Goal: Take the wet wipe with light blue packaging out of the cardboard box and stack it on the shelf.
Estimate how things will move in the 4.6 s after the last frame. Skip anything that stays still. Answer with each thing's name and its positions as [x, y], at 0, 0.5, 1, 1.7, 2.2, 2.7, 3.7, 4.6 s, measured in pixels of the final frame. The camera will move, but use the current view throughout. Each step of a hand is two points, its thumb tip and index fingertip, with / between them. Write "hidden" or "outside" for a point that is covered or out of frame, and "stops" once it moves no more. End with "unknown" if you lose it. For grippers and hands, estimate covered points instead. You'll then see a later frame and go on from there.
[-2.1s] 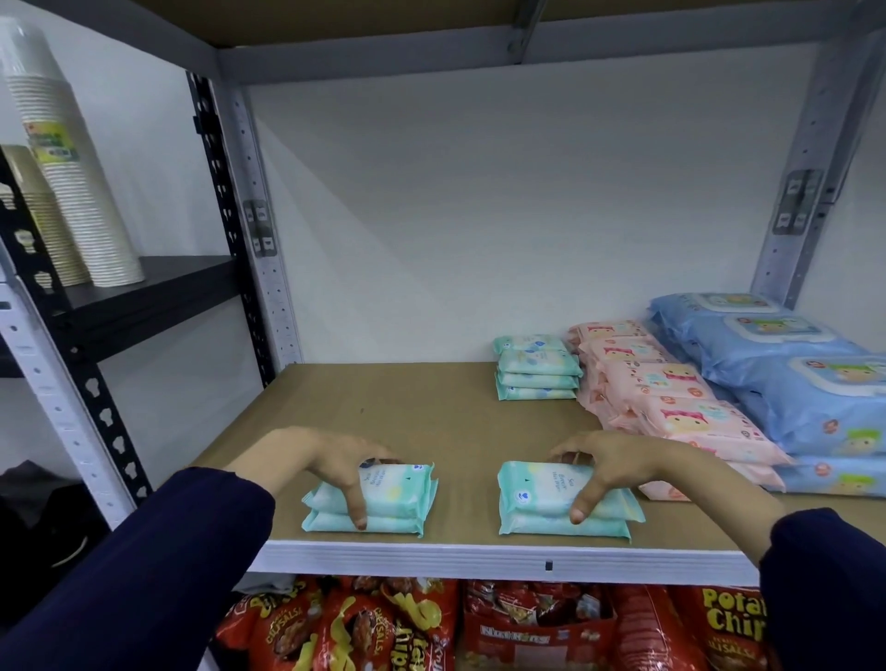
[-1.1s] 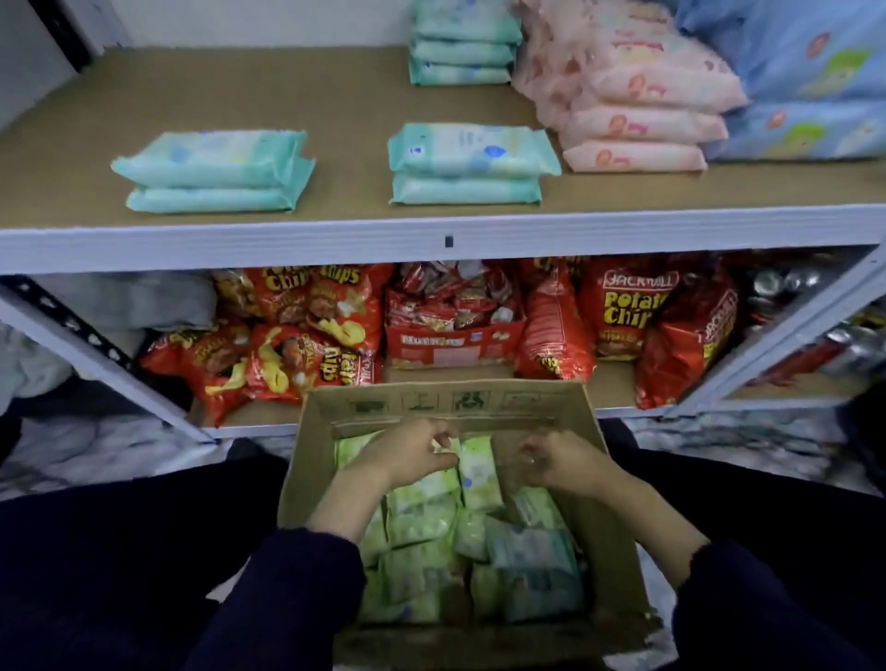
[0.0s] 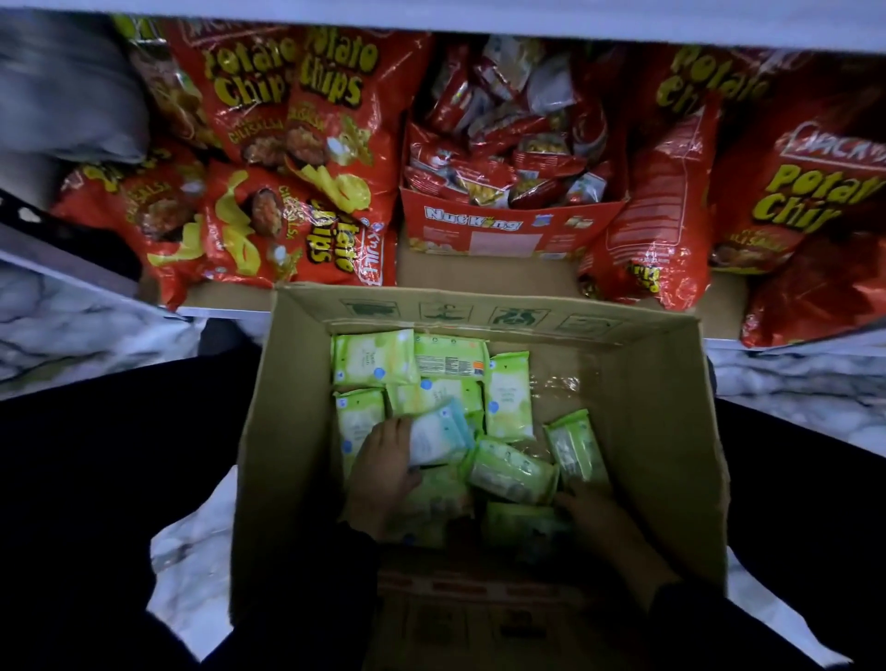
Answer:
light blue wet wipe pack: [429, 436] [413, 429] [411, 426] [401, 387] hidden hidden hidden hidden
light blue wet wipe pack: hidden [495, 420] [484, 409] [555, 401] hidden hidden hidden hidden
left hand: [422, 510]/[406, 445] [416, 451]/[380, 399] [399, 457]/[387, 417] [377, 387]/[385, 308] unknown
right hand: [552, 518]/[548, 496] [509, 464]/[523, 469] [477, 442]/[507, 391] [544, 417]/[580, 356] unknown

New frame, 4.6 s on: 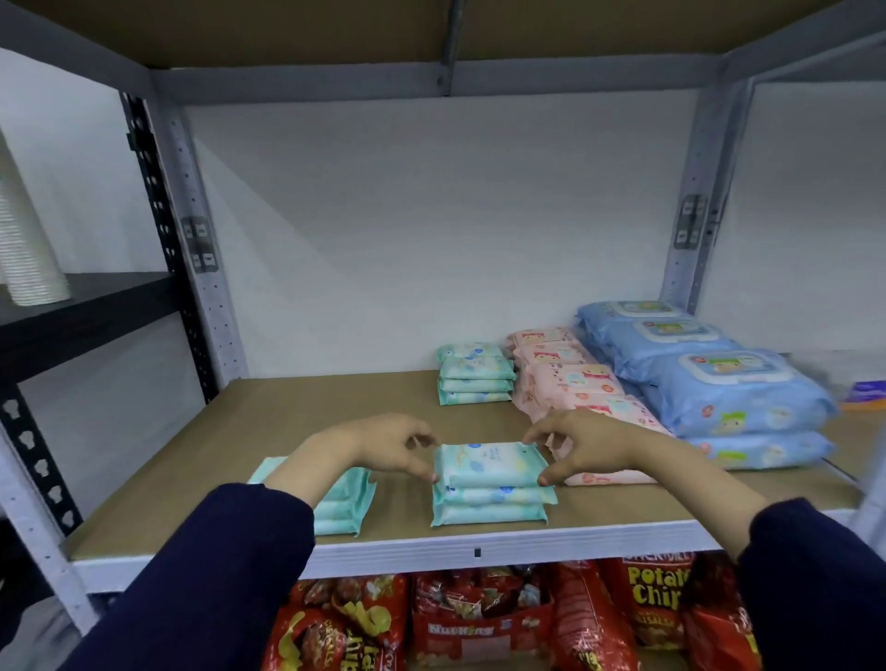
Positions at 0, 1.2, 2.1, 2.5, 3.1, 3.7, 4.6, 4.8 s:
light blue wet wipe pack: [336, 526] [336, 526] [336, 526] [336, 526] [336, 526] [336, 526] [300, 529] [302, 527]
light blue wet wipe pack: [339, 508] [339, 508] [339, 508] [339, 508] [339, 508] [339, 508] [301, 509] [305, 508]
light blue wet wipe pack: [489, 513] [486, 490] [480, 415] stops
light blue wet wipe pack: [493, 495] [484, 474] [480, 407] stops
light blue wet wipe pack: [490, 463] [482, 447] [481, 391] stops
left hand: [438, 473]/[440, 438] [453, 486]/[447, 428] [464, 414]/[457, 378] [466, 412]/[458, 377] [455, 415]/[453, 396] [467, 511]/[461, 476] [275, 532]/[257, 480] [274, 529]/[258, 474]
right hand: [532, 476]/[516, 437] [516, 492]/[509, 440] [502, 382]/[506, 368] [500, 375]/[506, 364] [505, 411]/[505, 390] [485, 497]/[486, 465] [334, 527]/[346, 458] [338, 520]/[350, 455]

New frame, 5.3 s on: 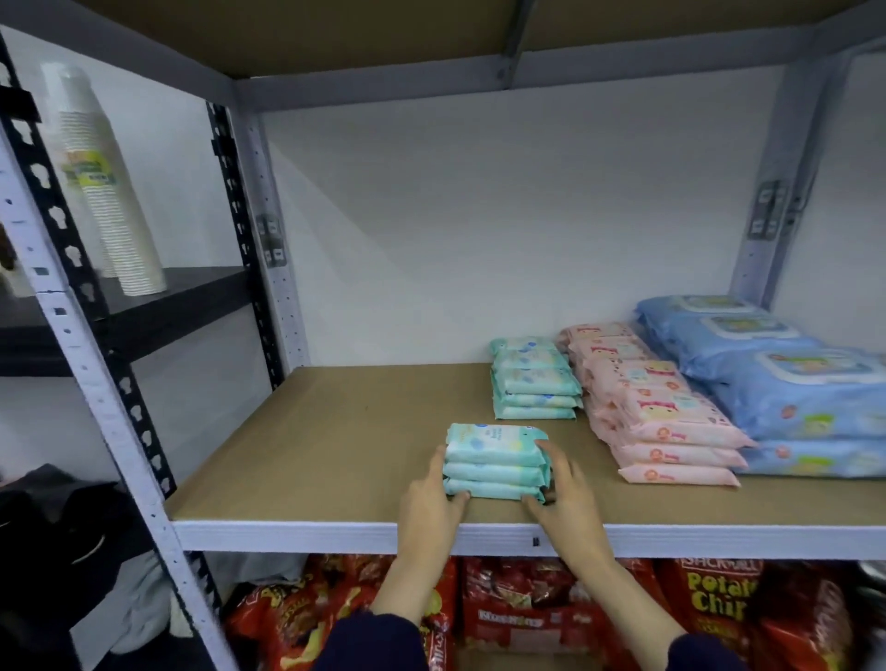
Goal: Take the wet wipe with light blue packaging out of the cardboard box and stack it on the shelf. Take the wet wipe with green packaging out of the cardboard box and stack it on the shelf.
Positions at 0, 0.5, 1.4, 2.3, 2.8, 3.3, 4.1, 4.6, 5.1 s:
light blue wet wipe pack: [493, 490] [542, 449] [543, 442] stops
light blue wet wipe pack: [494, 473] [542, 436] [543, 429] stops
light blue wet wipe pack: [494, 444] [543, 411] [541, 407] stops
left hand: [462, 485]/[446, 438] [515, 443]/[504, 410] [517, 438]/[508, 396] [518, 435]/[501, 391] [517, 539]/[508, 507] outside outside outside outside
right hand: [525, 494]/[531, 442] [575, 436]/[578, 407] [573, 438]/[582, 396] [568, 428]/[583, 387] [593, 527]/[594, 503] outside outside outside outside

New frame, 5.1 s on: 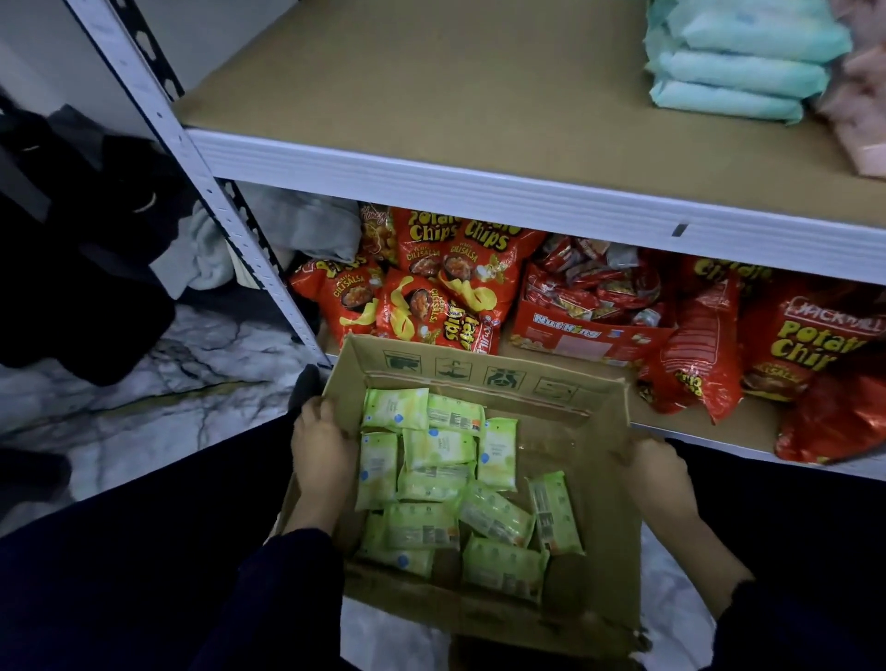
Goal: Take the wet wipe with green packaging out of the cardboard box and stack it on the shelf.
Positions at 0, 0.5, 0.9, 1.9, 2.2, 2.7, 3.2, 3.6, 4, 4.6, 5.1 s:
open cardboard box: [464, 495] [465, 451] stops
green wet wipe pack: [396, 408] [396, 408] [402, 406] [430, 423] [418, 421] [424, 432] [433, 396] [409, 252] [379, 84] [371, 129] [372, 132]
green wet wipe pack: [455, 414] [455, 414] [448, 415] [479, 430] [478, 430] [483, 454] [507, 425] [519, 326] [557, 119] [582, 143] [581, 143]
left hand: [334, 436]/[326, 406] [379, 415]/[381, 393] [386, 410]/[393, 394] [426, 431]/[428, 420] [408, 422]/[397, 408] [436, 454]/[402, 424] [430, 412]/[420, 364] [395, 339]/[402, 225] [366, 120]/[394, 18] [358, 153]/[400, 96] [353, 155]/[407, 95]
right hand: [615, 457]/[625, 469] [502, 428]/[504, 414] [454, 433]/[454, 391] [465, 452]/[495, 418] [465, 448]/[494, 419] [473, 478]/[499, 441] [505, 457]/[519, 413] [509, 361]/[524, 275] [542, 185]/[558, 71] [570, 176]/[552, 119] [565, 175]/[546, 103]

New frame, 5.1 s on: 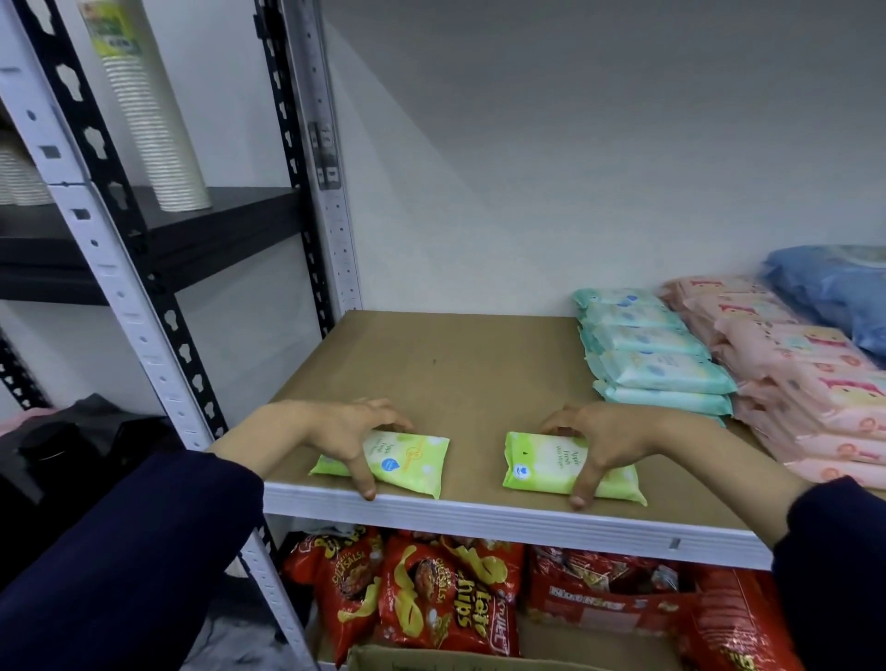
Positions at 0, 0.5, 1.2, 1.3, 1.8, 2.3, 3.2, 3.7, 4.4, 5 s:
green wet wipe pack: [390, 461] [383, 480] stops
green wet wipe pack: outside outside outside outside outside outside outside [383, 535] [385, 447] [392, 447]
green wet wipe pack: outside outside outside outside outside outside outside [541, 585] [555, 449] [567, 448]
left hand: [377, 491]/[418, 426] [425, 511]/[443, 469] outside outside outside outside outside/[451, 638] [360, 620]/[374, 501] [376, 482]/[385, 415] [383, 471]/[410, 419]
right hand: [563, 501]/[530, 428] [584, 557]/[550, 484] outside outside outside outside outside [540, 636]/[545, 525] [552, 488]/[548, 417] [561, 482]/[553, 426]

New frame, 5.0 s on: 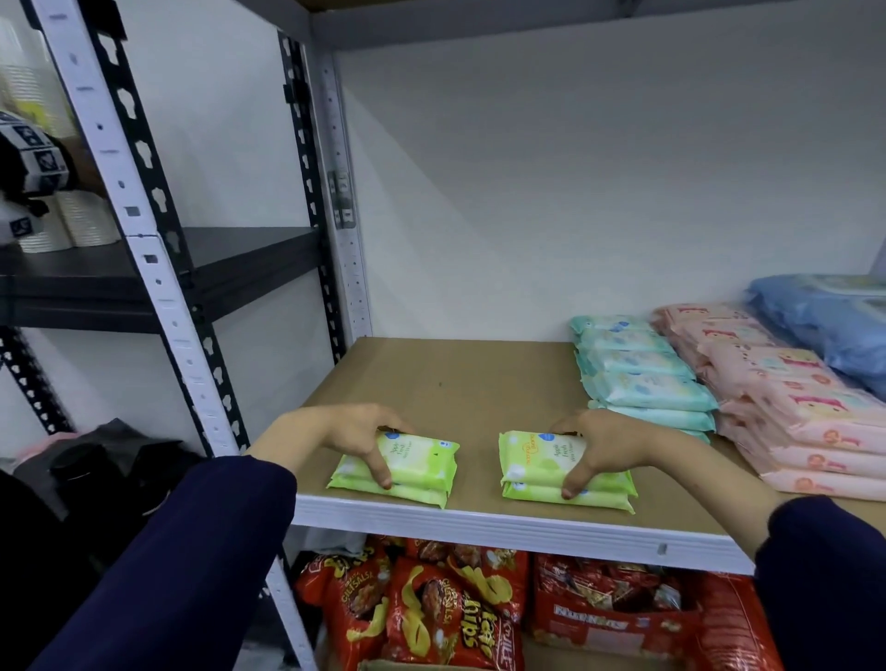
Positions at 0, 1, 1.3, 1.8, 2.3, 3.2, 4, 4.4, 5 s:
left hand: [393, 482]/[418, 436] [443, 444]/[452, 409] [541, 599]/[545, 536] outside outside outside outside outside outside
right hand: [556, 492]/[549, 441] [571, 474]/[555, 420] [604, 612]/[581, 573] outside outside outside outside outside outside

